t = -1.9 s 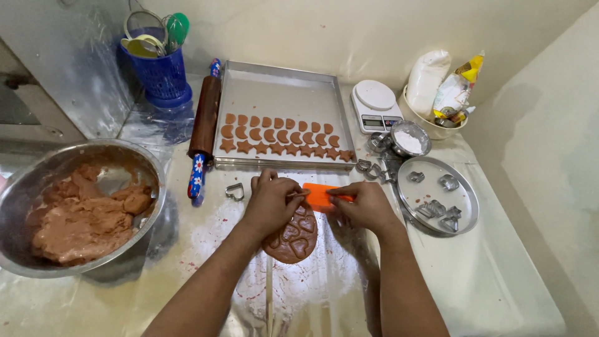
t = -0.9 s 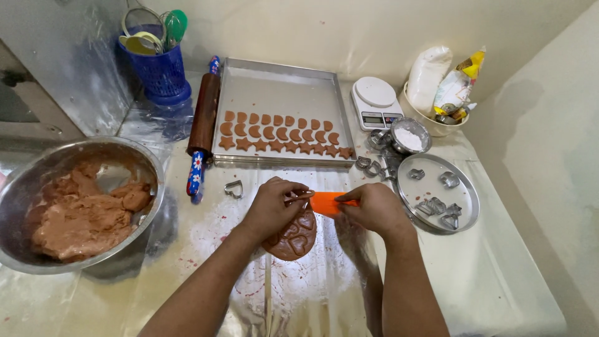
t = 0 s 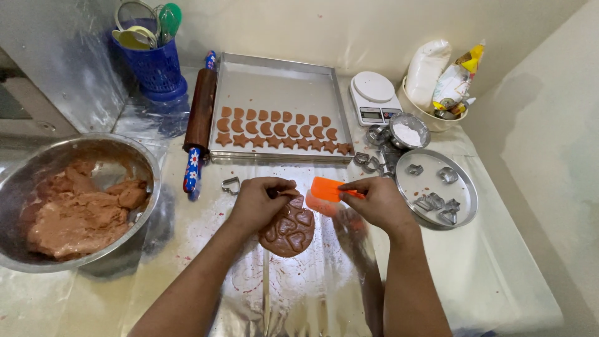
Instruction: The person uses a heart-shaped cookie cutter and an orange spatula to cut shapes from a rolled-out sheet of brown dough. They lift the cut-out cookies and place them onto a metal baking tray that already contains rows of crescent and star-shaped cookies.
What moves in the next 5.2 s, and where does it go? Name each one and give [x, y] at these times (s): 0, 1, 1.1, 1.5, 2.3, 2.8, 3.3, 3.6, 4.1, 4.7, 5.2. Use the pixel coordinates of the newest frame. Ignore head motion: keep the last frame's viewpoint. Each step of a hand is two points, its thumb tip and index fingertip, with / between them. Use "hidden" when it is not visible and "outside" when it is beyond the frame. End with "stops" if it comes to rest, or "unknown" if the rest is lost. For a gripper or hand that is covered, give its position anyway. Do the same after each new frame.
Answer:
orange spatula: [337, 191] [296, 187] [307, 179] [318, 177] [311, 183] [326, 188] [341, 232] [335, 232] [337, 232] [337, 218] [335, 217]
heart-shaped metal cookie cutter: [230, 185] hidden hidden hidden [218, 172] stops
brown dough scraps: [289, 192] [256, 186] [256, 190] [258, 199] hidden hidden [237, 186] stops
left hand: [290, 197]/[294, 186] [260, 192]/[265, 183] [258, 194]/[260, 187] [258, 207]/[261, 200] [251, 211]/[250, 206] [246, 201]/[244, 199] [288, 225]/[288, 220] [309, 247]/[294, 240] [312, 251]/[302, 236] [294, 215]/[294, 204] [292, 217]/[294, 204]
right hand: [341, 199]/[340, 188] [300, 196]/[297, 184] [311, 188]/[309, 176] [320, 184]/[320, 173] [317, 191]/[313, 180] [331, 193]/[329, 186] [351, 232]/[346, 227] [344, 233]/[339, 229] [346, 233]/[343, 228] [347, 222]/[345, 217] [344, 221]/[341, 216]

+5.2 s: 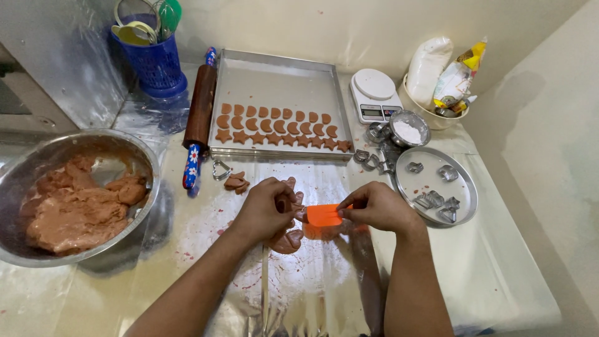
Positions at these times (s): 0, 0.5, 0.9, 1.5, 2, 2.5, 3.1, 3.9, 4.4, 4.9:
orange spatula: [334, 214] [333, 212] [332, 211] [330, 201] [328, 179] [319, 179] [317, 183] [314, 180] [316, 178] [322, 186]
heart-shaped dough cookie: [289, 183] [289, 183] [289, 183] [289, 183] [289, 183] [289, 183] [289, 183] [286, 181] [274, 170] [258, 157]
left hand: [291, 214]/[294, 201] [287, 204]/[292, 191] [288, 196]/[283, 181] [240, 179]/[238, 155] [255, 183]/[265, 171] [285, 186]/[283, 182] [285, 186]/[283, 181] [290, 186]/[286, 178] [281, 178]/[281, 170] [265, 157]/[262, 150]
right hand: [343, 218]/[340, 213] [340, 215]/[340, 211] [338, 214]/[338, 208] [336, 208]/[335, 200] [332, 183]/[332, 176] [321, 183]/[322, 177] [319, 188]/[321, 181] [318, 184]/[316, 175] [322, 181]/[320, 170] [324, 188]/[325, 178]

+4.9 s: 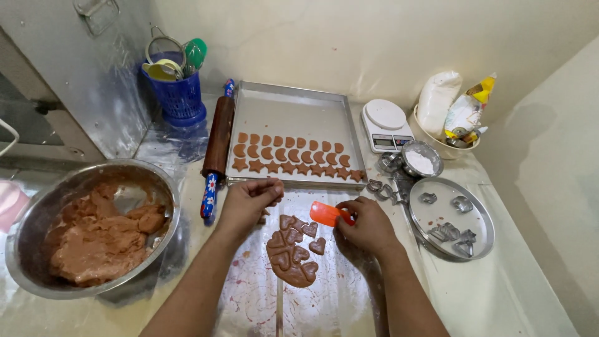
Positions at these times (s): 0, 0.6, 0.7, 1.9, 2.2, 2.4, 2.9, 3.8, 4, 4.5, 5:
orange spatula: [336, 216] [355, 224] [355, 224] [335, 216] [335, 215] [334, 215] [335, 215] [342, 219] [341, 216] [356, 224] [349, 226]
heart-shaped dough cookie: [278, 192] [247, 133] [247, 132] [245, 130] [246, 130] [246, 131] [246, 131] [243, 134] stops
left hand: [283, 190]/[279, 181] [245, 133]/[247, 127] [246, 132]/[247, 127] [249, 130]/[250, 133] [246, 129]/[250, 134] [247, 132]/[251, 135] [246, 131]/[250, 136] [251, 139]/[262, 123] [282, 174]/[291, 167] [303, 237]/[310, 234] [299, 242]/[306, 238]
right hand: [338, 219]/[339, 209] [299, 197]/[304, 177] [298, 199]/[305, 181] [333, 217]/[334, 210] [332, 216]/[333, 210] [331, 217]/[333, 209] [332, 217]/[334, 210] [353, 226]/[354, 221] [355, 227]/[357, 218] [372, 229]/[369, 224] [365, 234]/[362, 227]

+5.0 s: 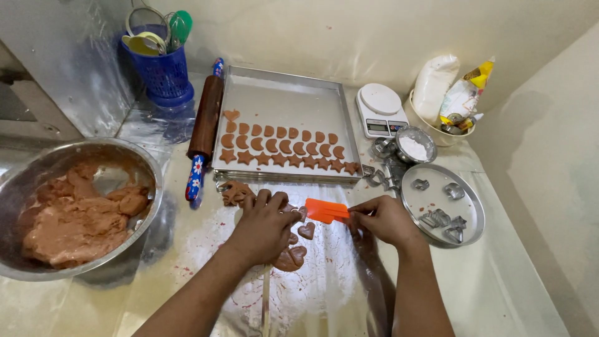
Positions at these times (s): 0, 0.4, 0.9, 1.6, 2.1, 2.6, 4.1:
orange spatula: [340, 211] [339, 206] [350, 203] [346, 209] [327, 193] stops
heart-shaped dough cookie: [301, 213] [302, 206] [295, 210] [300, 213] [309, 210] [313, 206] [252, 117]
left hand: [288, 226]/[296, 222] [290, 223]/[299, 204] [284, 212]/[287, 198] [299, 218]/[300, 211] [310, 217]/[313, 207] [301, 225]/[311, 193] [252, 120]/[255, 119]
right hand: [356, 219]/[353, 212] [353, 213]/[350, 207] [362, 210]/[363, 204] [360, 214]/[358, 209] [332, 195]/[314, 193] [318, 211]/[320, 191] [319, 203]/[324, 188]

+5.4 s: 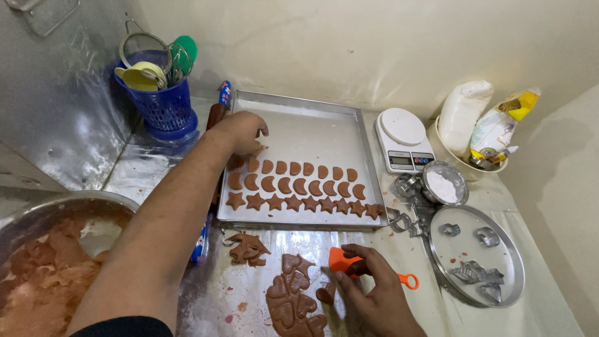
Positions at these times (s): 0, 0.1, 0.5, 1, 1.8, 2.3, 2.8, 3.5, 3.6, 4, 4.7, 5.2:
orange spatula: [349, 261] [349, 261] [349, 261] [363, 273] [374, 296] [374, 307] [375, 301] [373, 270] [369, 272] [358, 270] [351, 272] [351, 273]
heart-shaped dough cookie: [326, 294] [326, 294] [326, 294] [326, 294] [326, 294] [324, 293] [325, 290] [297, 183] [283, 159] [272, 152] stops
left hand: [258, 148]/[266, 136] [252, 135]/[263, 135] [262, 147]/[258, 150] [307, 251]/[320, 240] [330, 304]/[320, 296] [326, 309]/[317, 299] [327, 304]/[324, 281] [297, 193]/[299, 184] [284, 169]/[284, 162] [272, 153]/[273, 153] [276, 152]/[275, 152] [273, 137]/[278, 139]
right hand: [338, 273]/[342, 251] [340, 274]/[344, 249] [369, 261]/[372, 244] [375, 281]/[374, 270] [388, 293]/[387, 295] [386, 301]/[386, 298] [390, 299]/[390, 293] [383, 278]/[384, 269] [380, 278]/[381, 270] [377, 279]/[373, 278] [367, 282]/[365, 282] [366, 283]/[365, 282]

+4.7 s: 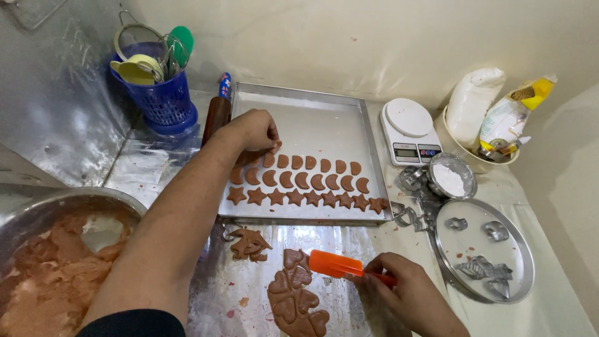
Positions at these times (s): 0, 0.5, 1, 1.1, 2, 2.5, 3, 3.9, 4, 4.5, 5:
orange spatula: [351, 268] [351, 269] [355, 262] [359, 255] [347, 266] [350, 262] [338, 259] [345, 270] [346, 270] [338, 263] [352, 254]
left hand: [276, 146]/[275, 145] [273, 130]/[278, 132] [274, 144]/[276, 145] [274, 140]/[279, 138] [296, 276]/[300, 271] [300, 282]/[303, 261] [288, 251]/[284, 239] [290, 280]/[297, 271] [290, 281]/[297, 272] [290, 272]/[284, 267] [255, 245]/[248, 235]
right hand: [368, 277]/[366, 278] [368, 278]/[366, 277] [370, 273]/[371, 271] [376, 268]/[374, 266] [359, 274]/[361, 269] [363, 272]/[364, 266] [349, 270]/[353, 268] [356, 279]/[357, 272] [356, 276]/[358, 270] [349, 277]/[352, 271] [363, 266]/[366, 259]

